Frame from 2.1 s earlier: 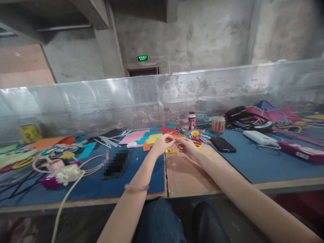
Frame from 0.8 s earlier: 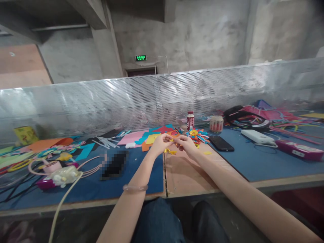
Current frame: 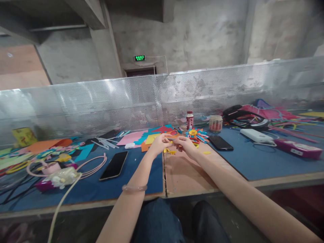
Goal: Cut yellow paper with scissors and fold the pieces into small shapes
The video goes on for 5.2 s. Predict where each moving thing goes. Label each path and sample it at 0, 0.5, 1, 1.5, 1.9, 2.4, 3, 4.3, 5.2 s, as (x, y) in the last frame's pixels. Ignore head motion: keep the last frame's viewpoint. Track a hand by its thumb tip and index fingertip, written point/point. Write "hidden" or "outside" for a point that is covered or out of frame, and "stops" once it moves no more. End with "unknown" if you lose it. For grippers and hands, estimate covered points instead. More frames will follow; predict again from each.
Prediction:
left hand: (173, 144)/(172, 137) (173, 144)/(171, 137) (174, 144)/(172, 140) (171, 139)/(172, 141) stops

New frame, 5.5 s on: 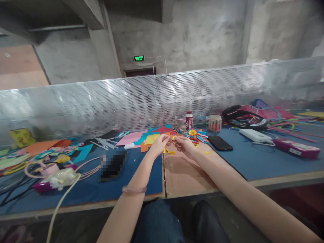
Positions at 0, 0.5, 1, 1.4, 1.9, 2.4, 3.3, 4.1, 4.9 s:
folded yellow paper strip: (172, 138) (172, 140) (171, 142) (171, 142) (172, 144) (170, 148) (167, 151) (166, 151) (167, 144)
left hand: (171, 138)/(172, 139) (172, 140)/(172, 141) (169, 142)/(171, 140) (169, 141)/(171, 142) (170, 152)/(171, 152) (167, 151)/(168, 151) (165, 150)/(166, 147) (164, 150)/(166, 150) (164, 149)/(165, 152)
right hand: (176, 138)/(175, 142) (174, 141)/(173, 144) (172, 142)/(173, 145) (171, 142)/(173, 145) (176, 144)/(176, 147) (175, 153)/(173, 154) (174, 148)/(173, 151) (176, 149)/(174, 153) (176, 144)/(177, 150)

